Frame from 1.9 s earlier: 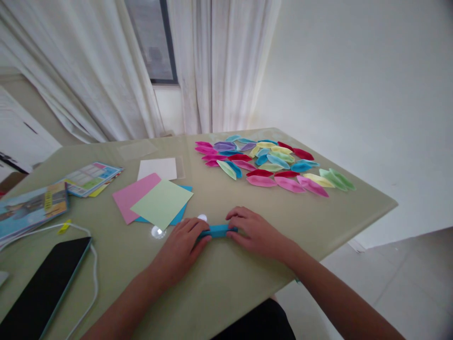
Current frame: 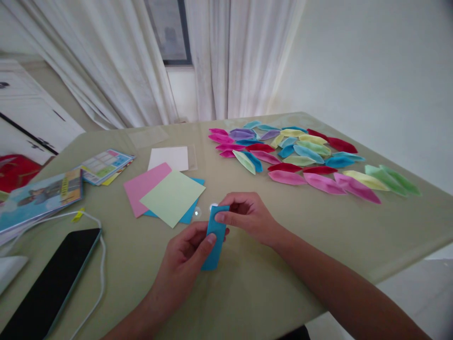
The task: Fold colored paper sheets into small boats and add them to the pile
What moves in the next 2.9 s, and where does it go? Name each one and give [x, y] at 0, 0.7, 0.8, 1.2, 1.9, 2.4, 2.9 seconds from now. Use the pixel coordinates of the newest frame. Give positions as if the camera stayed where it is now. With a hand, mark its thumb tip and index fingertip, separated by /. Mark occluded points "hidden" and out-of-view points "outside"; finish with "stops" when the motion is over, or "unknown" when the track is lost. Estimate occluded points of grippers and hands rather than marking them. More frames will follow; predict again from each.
folded blue paper: [214, 237] [236, 199] [219, 175] [178, 242] [189, 214] [202, 200] [213, 211]
left hand: [217, 234]/[221, 229] [227, 243]/[234, 238] [226, 247]/[226, 222] [181, 216]/[201, 211] [181, 206]/[192, 203] [177, 202]/[179, 196] [193, 210]/[176, 204]
right hand: [216, 220]/[218, 214] [247, 171]/[245, 175] [241, 178]/[243, 179] [211, 230]/[214, 230] [216, 214]/[219, 221] [227, 196]/[224, 194] [230, 190]/[229, 189]

